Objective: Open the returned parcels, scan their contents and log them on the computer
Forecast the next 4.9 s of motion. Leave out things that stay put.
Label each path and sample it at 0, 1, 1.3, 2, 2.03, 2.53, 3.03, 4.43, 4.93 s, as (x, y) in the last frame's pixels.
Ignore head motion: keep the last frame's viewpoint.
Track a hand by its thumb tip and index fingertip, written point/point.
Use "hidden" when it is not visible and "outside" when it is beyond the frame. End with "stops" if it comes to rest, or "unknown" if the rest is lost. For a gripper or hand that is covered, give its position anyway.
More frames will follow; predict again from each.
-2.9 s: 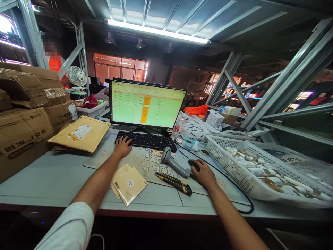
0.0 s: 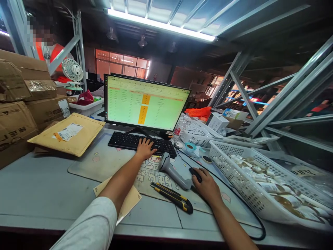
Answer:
left hand: (157, 149)/(153, 142) (157, 149)/(153, 142) (157, 149)/(153, 141) (157, 149)/(154, 141) (157, 149)/(153, 141) (161, 131)/(160, 130) (121, 127)/(122, 119) (117, 153)/(116, 145) (117, 153)/(116, 145)

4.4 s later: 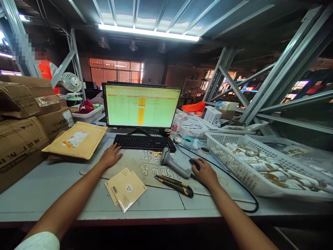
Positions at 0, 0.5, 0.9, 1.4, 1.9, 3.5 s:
stack of small beige sachets: (126, 189) (126, 189) (126, 189) (126, 189) (126, 189) (126, 209)
left hand: (122, 154)/(120, 147) (122, 153)/(120, 147) (121, 153)/(120, 147) (121, 153)/(119, 146) (155, 151)/(153, 151) (127, 202)/(127, 182)

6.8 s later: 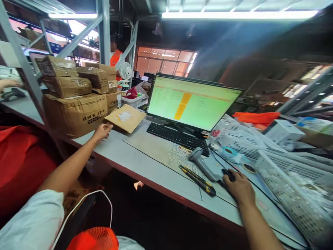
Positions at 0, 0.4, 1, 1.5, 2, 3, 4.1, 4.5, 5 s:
yellow padded envelope: (125, 117) (129, 129) (136, 151) (152, 157) (153, 158) (152, 159) (140, 161) stops
grey barcode scanner: (203, 164) (203, 164) (203, 164) (198, 154) (180, 142) (201, 159) (205, 166) (207, 170) (207, 170)
yellow and black utility knife: (198, 181) (198, 181) (198, 181) (198, 181) (198, 181) (198, 181) (191, 163) (168, 150) (155, 150)
right hand: (225, 173)/(227, 169) (228, 174)/(229, 169) (219, 167)/(224, 161) (195, 159)/(200, 161) (178, 151)/(182, 153) (195, 148)/(194, 146) (191, 166)/(189, 162) (167, 152)/(166, 149) (155, 152)/(155, 150)

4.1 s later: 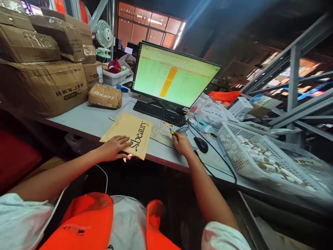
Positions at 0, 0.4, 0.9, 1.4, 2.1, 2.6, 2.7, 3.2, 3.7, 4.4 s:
yellow padded envelope: (129, 135) (132, 135) (129, 136) (131, 139) (132, 134) (131, 146) (134, 152) (125, 142) (131, 173) (135, 178)
yellow and black utility knife: (173, 134) (154, 124) (143, 125) (144, 118) (157, 126) (171, 136) stops
left hand: (127, 153)/(132, 143) (131, 126)/(130, 119) (130, 123)/(131, 121) (132, 117)/(132, 117) (131, 113)/(130, 116) (138, 122)/(135, 122) (137, 122)/(135, 124) (132, 121)/(129, 120) (142, 154)/(143, 151) (127, 178)/(129, 177)
right hand: (173, 136)/(172, 133) (154, 125)/(152, 123) (142, 127)/(142, 126) (146, 122)/(143, 119) (156, 126)/(159, 122) (143, 129)/(143, 124) (136, 130)/(136, 126) (124, 152)/(129, 154) (143, 173)/(144, 172) (148, 175)/(147, 162)

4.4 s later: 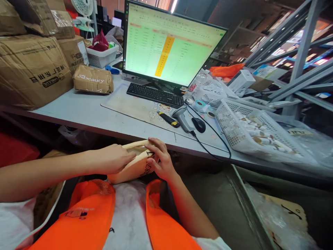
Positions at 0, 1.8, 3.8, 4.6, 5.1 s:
yellow padded envelope: (133, 163) (128, 167) (290, 233) (291, 220) (292, 205)
flat white and cream Sbeauty pack: hidden (129, 168) hidden (126, 112) (136, 131)
left hand: (125, 164)/(128, 163) (119, 169)/(128, 168) unknown
right hand: (146, 159)/(144, 148) (146, 174)/(139, 172) outside unknown

